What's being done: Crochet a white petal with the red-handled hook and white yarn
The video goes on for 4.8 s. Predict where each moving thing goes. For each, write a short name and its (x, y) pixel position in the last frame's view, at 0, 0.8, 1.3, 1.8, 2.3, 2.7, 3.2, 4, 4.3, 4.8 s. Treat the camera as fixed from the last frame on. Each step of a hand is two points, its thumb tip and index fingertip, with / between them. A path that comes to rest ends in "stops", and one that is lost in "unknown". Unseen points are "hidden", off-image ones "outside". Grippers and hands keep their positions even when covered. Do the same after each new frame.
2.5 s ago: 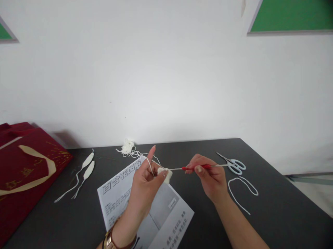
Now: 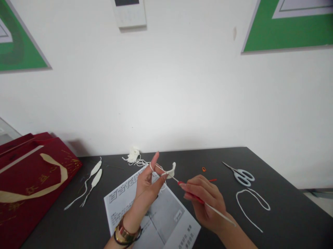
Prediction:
red-handled crochet hook: (191, 194) (193, 171) (188, 172) (187, 173) (183, 192) (191, 183) (195, 185) (198, 184) (198, 185) (198, 181)
white crochet petal in progress: (171, 172) (174, 178) (172, 174) (171, 175) (173, 175) (169, 181) (166, 180) (162, 192) (161, 196) (161, 196)
left hand: (166, 173)/(157, 153) (170, 180)/(168, 161) (168, 176)/(163, 159) (171, 176)/(159, 158) (171, 175)/(160, 158) (167, 176)/(164, 158) (163, 174)/(160, 157) (162, 188)/(167, 165) (161, 192)/(168, 169) (164, 199)/(170, 176)
right hand: (187, 193)/(182, 188) (195, 164)/(191, 169) (189, 167)/(184, 169) (188, 170)/(184, 171) (182, 191)/(175, 183) (186, 184)/(181, 180) (191, 185)/(187, 182) (198, 186)/(192, 186) (198, 187)/(193, 187) (199, 178)/(194, 181)

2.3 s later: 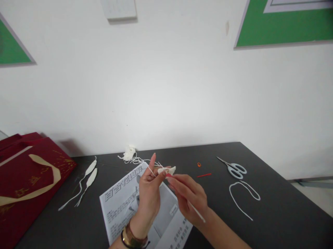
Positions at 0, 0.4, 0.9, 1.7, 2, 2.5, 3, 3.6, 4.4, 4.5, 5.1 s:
red-handled crochet hook: (177, 186) (184, 177) (188, 179) (191, 178) (191, 179) (191, 175) (191, 174) (190, 171) (194, 172) (193, 172) (187, 169)
white crochet petal in progress: (168, 171) (164, 176) (160, 176) (156, 188) (155, 192) (155, 192) (157, 189) (160, 186) (160, 187) (160, 187) (165, 176)
left hand: (165, 170)/(155, 155) (161, 172)/(158, 154) (157, 170)/(155, 153) (157, 183)/(161, 161) (156, 187)/(163, 165) (158, 194)/(164, 171) (158, 189)/(161, 173) (161, 189)/(163, 171) (162, 187)/(164, 167) (162, 187)/(164, 167) (164, 178)/(160, 162)
right hand: (176, 186)/(169, 178) (180, 179)/(175, 175) (185, 180)/(180, 177) (191, 180)/(185, 180) (191, 181)/(186, 181) (192, 172)/(187, 175) (191, 170)/(187, 173) (192, 168)/(188, 172) (196, 170)/(191, 173) (195, 170)/(190, 173) (188, 164)/(183, 166)

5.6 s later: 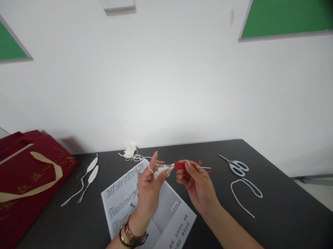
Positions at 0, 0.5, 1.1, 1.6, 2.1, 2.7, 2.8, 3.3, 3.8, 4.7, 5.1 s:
red-handled crochet hook: (186, 166) (186, 164) (179, 180) (188, 169) (193, 169) (195, 171) (195, 171) (194, 169) (189, 171) (186, 166) (186, 166)
white crochet petal in progress: (167, 170) (167, 171) (171, 167) (168, 172) (165, 179) (164, 188) (163, 185) (164, 180) (164, 179) (166, 175) (167, 174)
left hand: (166, 170)/(156, 153) (166, 169)/(164, 153) (167, 168)/(153, 151) (160, 168)/(152, 147) (160, 173)/(154, 148) (160, 181)/(160, 153) (160, 180)/(158, 152) (160, 177)/(153, 149) (161, 176)/(151, 149) (161, 172)/(143, 147) (162, 172)/(146, 148)
right hand: (186, 162)/(181, 162) (186, 161)/(180, 163) (177, 179)/(172, 173) (186, 169)/(181, 168) (193, 168)/(188, 168) (197, 172)/(191, 172) (197, 171)/(191, 171) (196, 168)/(190, 169) (190, 171)/(185, 169) (188, 161)/(184, 162) (189, 161)/(185, 161)

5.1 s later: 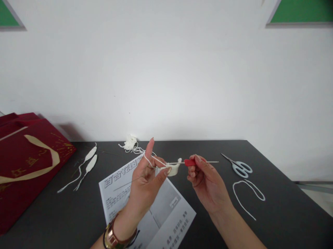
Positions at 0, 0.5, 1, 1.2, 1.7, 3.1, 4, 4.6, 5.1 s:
red-handled crochet hook: (194, 163) (192, 165) (192, 172) (199, 171) (204, 172) (188, 180) (190, 168) (190, 166) (198, 164)
white crochet petal in progress: (173, 170) (173, 170) (171, 172) (172, 174) (169, 186) (170, 171) stops
left hand: (167, 167)/(150, 140) (170, 166)/(153, 142) (165, 165)/(160, 142) (164, 167)/(159, 141) (164, 176)/(166, 146) (169, 165)/(161, 144) (167, 166)/(158, 142) (168, 167)/(159, 142) (170, 168)/(161, 142)
right hand: (197, 158)/(192, 158) (190, 165)/(186, 163) (190, 173)/(185, 170) (198, 171)/(193, 169) (207, 170)/(199, 170) (183, 178)/(177, 171) (191, 166)/(185, 163) (192, 165)/(187, 162) (198, 160)/(194, 160)

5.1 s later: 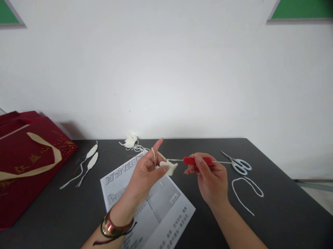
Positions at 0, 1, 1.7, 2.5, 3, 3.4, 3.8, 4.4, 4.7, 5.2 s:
red-handled crochet hook: (198, 161) (206, 158) (205, 162) (205, 162) (205, 162) (204, 162) (193, 160) (191, 164) (199, 162) (206, 166)
white crochet petal in progress: (170, 168) (173, 170) (172, 169) (173, 168) (173, 168) (174, 168) (173, 168) (177, 170) (182, 167) (188, 176)
left hand: (169, 165)/(161, 140) (171, 166)/(159, 139) (170, 165)/(149, 136) (170, 165)/(167, 152) (171, 165)/(169, 159) (171, 166)/(169, 160) (170, 164)/(161, 142) (172, 164)/(150, 141) (163, 157)/(148, 137) (127, 143)/(132, 139)
right hand: (198, 157)/(193, 157) (207, 151)/(202, 156) (206, 154)/(200, 157) (205, 155)/(200, 158) (205, 155)/(200, 158) (204, 156)/(199, 159) (196, 155)/(190, 155) (181, 166)/(182, 159) (189, 162)/(191, 157) (192, 168)/(193, 163)

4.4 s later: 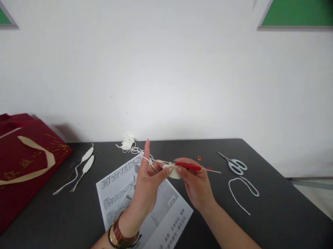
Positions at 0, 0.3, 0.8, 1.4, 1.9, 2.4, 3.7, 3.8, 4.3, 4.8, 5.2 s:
red-handled crochet hook: (188, 166) (195, 163) (202, 167) (205, 170) (204, 171) (210, 199) (223, 237) (223, 240) (227, 248) outside outside
white crochet petal in progress: (174, 172) (179, 169) (184, 178) (191, 188) (186, 189) (185, 213) outside outside outside outside outside
left hand: (169, 166)/(147, 143) (159, 159)/(145, 139) (124, 146)/(128, 142) (176, 152)/(193, 160) (177, 180)/(175, 189) (176, 206)/(168, 212) (159, 181)/(176, 192) (154, 179)/(171, 184) (163, 191)/(184, 202) (135, 178)/(151, 183) (165, 208)/(176, 183)
right hand: (178, 167)/(179, 161) (186, 164)/(188, 159) (188, 170)/(190, 165) (192, 178)/(190, 172) (189, 180)/(187, 178) (191, 205)/(191, 202) outside/(201, 246) outside/(202, 247) outside outside outside

